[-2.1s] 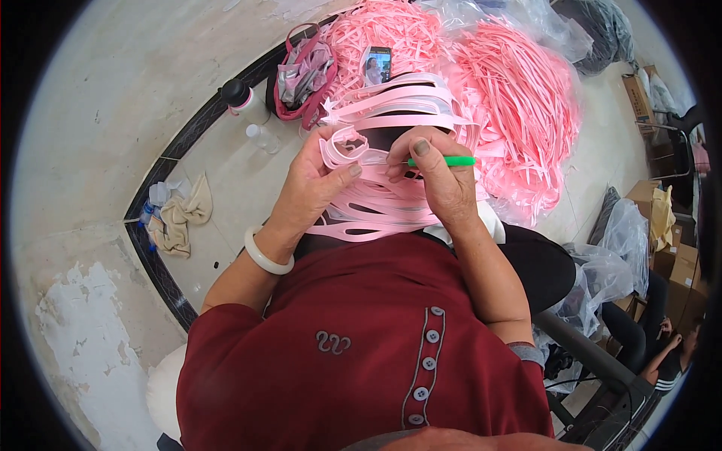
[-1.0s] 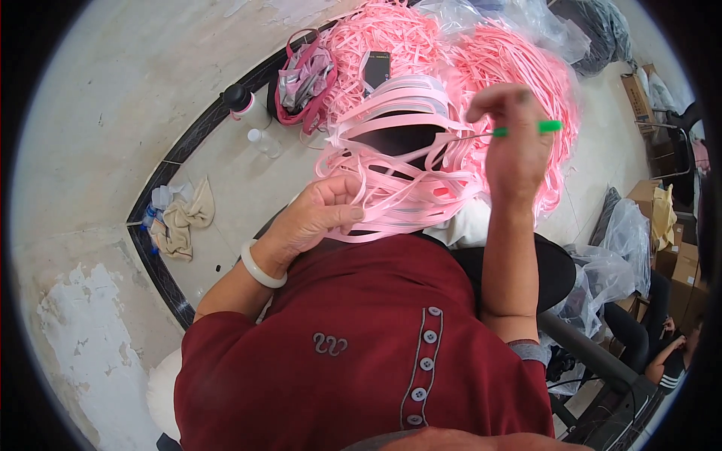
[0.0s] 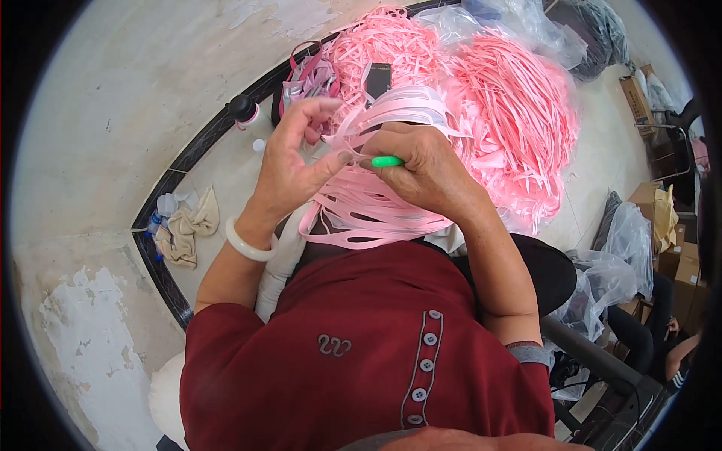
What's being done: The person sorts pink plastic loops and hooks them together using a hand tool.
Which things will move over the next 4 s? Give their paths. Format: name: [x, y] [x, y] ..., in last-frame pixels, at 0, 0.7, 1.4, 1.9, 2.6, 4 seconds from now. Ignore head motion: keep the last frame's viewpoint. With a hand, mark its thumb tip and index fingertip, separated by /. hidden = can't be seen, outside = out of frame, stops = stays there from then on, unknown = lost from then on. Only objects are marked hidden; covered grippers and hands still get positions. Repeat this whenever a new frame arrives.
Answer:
green-handled hook tool: [387, 162] [380, 161] [361, 212] [366, 227] [463, 141] [518, 169]
pink slotted loop strip: [352, 153] [355, 142] [337, 168] [377, 138] [402, 135] [394, 156]
left hand: [352, 152]/[338, 111] [349, 131]/[357, 129] [326, 110]/[330, 120] [345, 118]/[344, 121] [349, 139]/[357, 127] [342, 143]/[346, 124]
right hand: [373, 161]/[372, 151] [363, 156]/[372, 129] [364, 212]/[368, 203] [369, 224]/[362, 210] [451, 140]/[452, 137] [504, 145]/[477, 152]

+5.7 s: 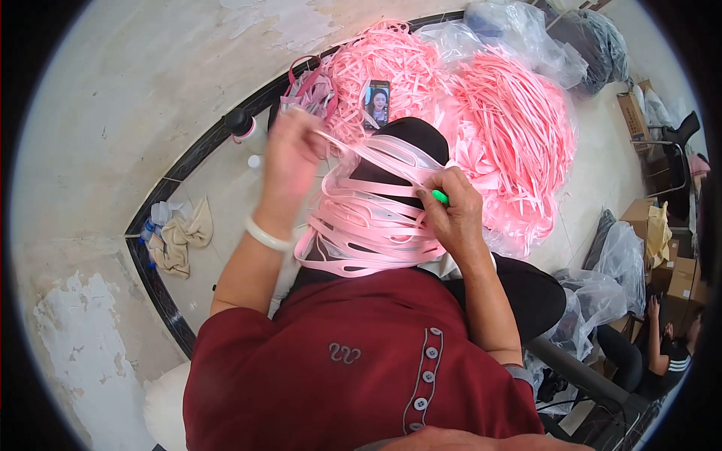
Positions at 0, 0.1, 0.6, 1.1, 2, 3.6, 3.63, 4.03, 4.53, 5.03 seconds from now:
green-handled hook tool: [439, 196] [438, 196] [361, 160] [388, 187] [474, 179] [451, 183] [451, 185] [492, 155] [410, 151] [449, 144]
pink slotted loop strip: [372, 156] [366, 154] [340, 145] [356, 168] [386, 171] [387, 166] [387, 167] [396, 169] [392, 173] [403, 168]
left hand: [304, 119]/[305, 123] [260, 103]/[263, 108] [288, 99]/[298, 107] [328, 120]/[324, 119] [376, 174]/[372, 172] [379, 183]/[377, 184] [381, 179]/[380, 178] [387, 172]/[387, 171] [401, 182]/[403, 168] [398, 203]/[398, 192]
right hand: [423, 190]/[431, 187] [421, 189]/[432, 187] [360, 164]/[361, 139] [383, 186]/[385, 182] [458, 158]/[437, 166] [417, 168]/[419, 164] [416, 169]/[418, 165] [470, 152]/[453, 149] [411, 178]/[416, 176] [432, 165]/[436, 158]

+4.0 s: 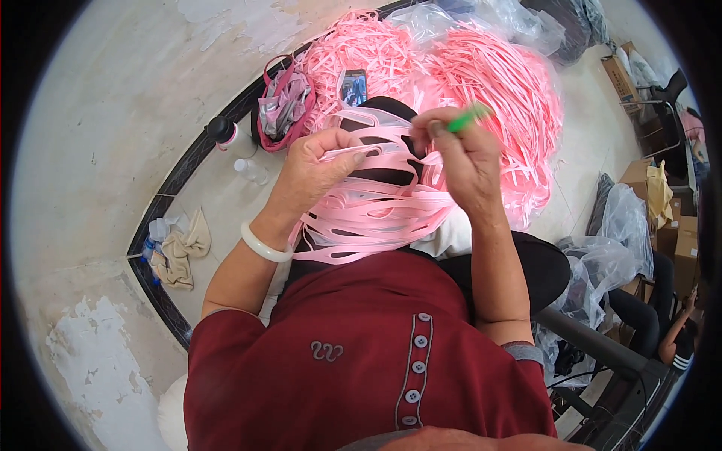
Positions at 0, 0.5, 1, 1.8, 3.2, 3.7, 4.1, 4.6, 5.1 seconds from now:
green-handled hook tool: [464, 120] [383, 130] [421, 118] [355, 199] [347, 142] [322, 223] [383, 165] [390, 114] [400, 136]
pink slotted loop strip: [371, 150] [368, 154] [378, 148] [359, 146] [365, 117] [373, 141] [347, 141] [381, 165] [373, 191]
left hand: [361, 153]/[362, 153] [377, 162]/[378, 148] [377, 184]/[376, 172] [342, 130]/[345, 151] [349, 108]/[352, 128] [348, 104]/[345, 109] [341, 102]/[335, 95] [369, 174]/[366, 170] [334, 184]/[334, 177]
right hand: [440, 120]/[422, 119] [387, 156]/[392, 154] [407, 141]/[410, 133] [377, 193]/[374, 185] [348, 165]/[352, 142] [344, 216]/[349, 207] [373, 172]/[370, 153] [388, 143]/[395, 144] [402, 139]/[407, 138]

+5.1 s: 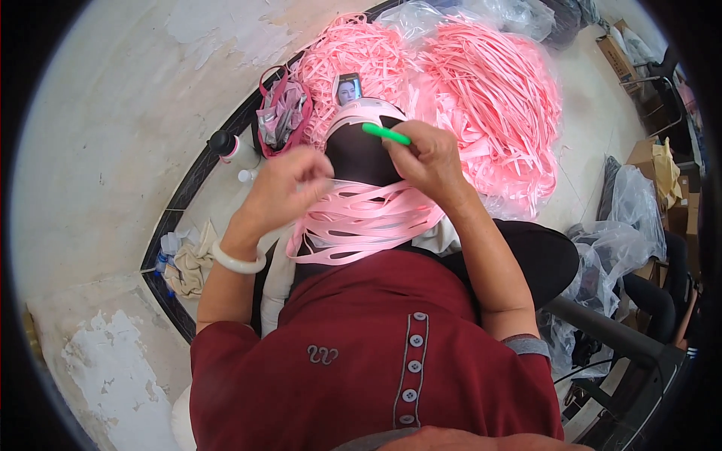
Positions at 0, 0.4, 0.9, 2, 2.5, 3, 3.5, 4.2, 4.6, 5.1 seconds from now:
green-handled hook tool: [388, 134] [377, 165] [398, 93] [401, 117] [401, 108] [404, 128] [366, 195] [466, 128] [442, 123] [437, 130]
pink slotted loop strip: [363, 112] [366, 121] [372, 119] [362, 139] [376, 140] [372, 143] [366, 118] [376, 118] [368, 122] [367, 124]
left hand: [328, 187]/[328, 181] [344, 117]/[348, 103] [356, 116]/[352, 109] [309, 89]/[303, 82] [362, 149]/[359, 133] [353, 155]/[353, 146] [346, 117]/[349, 118] [347, 120]/[349, 113] [351, 132]/[354, 120] [356, 134]/[359, 122]
right hand: [391, 137]/[395, 135] [385, 164]/[386, 162] [394, 114]/[397, 107] [390, 144]/[399, 147] [393, 139]/[397, 141] [393, 158]/[397, 139] [385, 191]/[381, 183] [425, 143]/[414, 140] [387, 124]/[383, 111] [384, 129]/[379, 119]

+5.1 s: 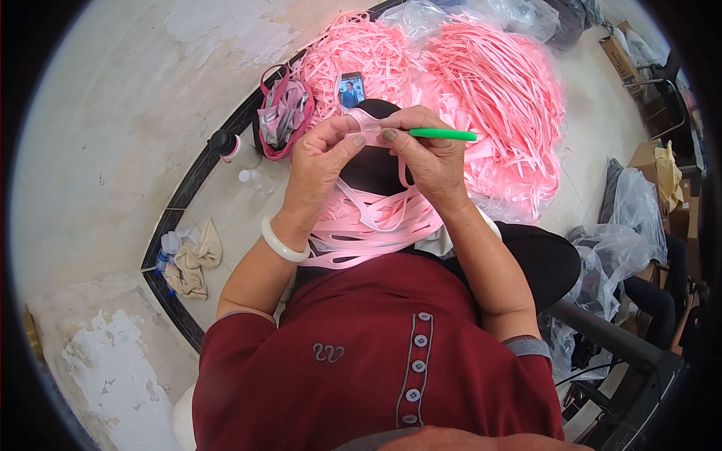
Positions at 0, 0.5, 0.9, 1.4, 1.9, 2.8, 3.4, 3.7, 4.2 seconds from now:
green-handled hook tool: [441, 134] [439, 123] [509, 72] [393, 181] [418, 202] [423, 219] [423, 217] [387, 187] [369, 219]
pink slotted loop strip: [370, 130] [378, 138] [379, 162] [355, 155] [374, 153] [380, 166] [379, 145] [361, 147] [363, 139]
left hand: [359, 137]/[362, 124] [367, 157]/[365, 132] [368, 180]/[372, 161] [372, 194]/[378, 174] [374, 197]/[381, 166] [366, 163]/[364, 141] [343, 101]/[353, 120] [355, 108]/[364, 125] [350, 97]/[348, 105]
right hand: [387, 133]/[382, 123] [393, 111]/[392, 105] [462, 68]/[446, 69] [368, 173]/[379, 161] [386, 174]/[388, 163] [393, 186]/[392, 180] [398, 189]/[403, 183] [350, 168]/[366, 139] [356, 178]/[364, 178]

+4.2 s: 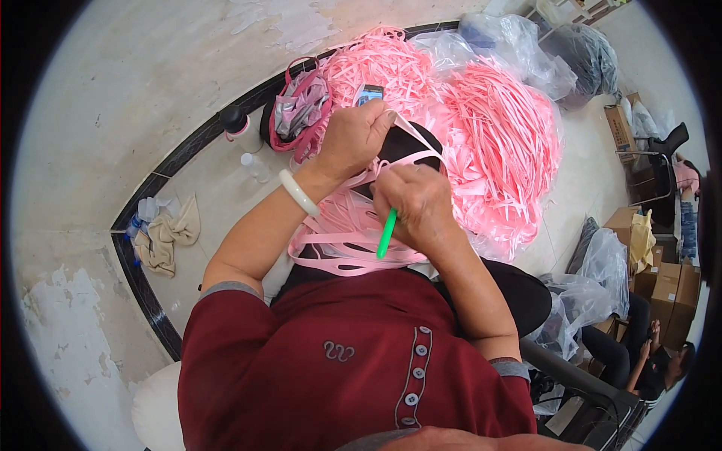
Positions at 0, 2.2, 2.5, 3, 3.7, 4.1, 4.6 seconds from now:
green-handled hook tool: [387, 232] [382, 253] [384, 264] [451, 213] [446, 180] [454, 164] [453, 169]
pink slotted loop strip: [397, 156] [398, 159] [392, 175] [402, 142] [414, 160] [426, 164] [426, 167]
left hand: [394, 113]/[386, 119] [415, 119]/[402, 128] [381, 164]/[372, 156] [381, 112]/[390, 117] [403, 141]/[404, 142] [406, 153]/[407, 139] [411, 141]/[411, 134]
right hand: [383, 191]/[393, 193] [386, 223]/[380, 201] [383, 236]/[379, 212] [427, 196]/[415, 184] [413, 168]/[402, 164] [426, 156]/[414, 158] [426, 159]/[414, 165]

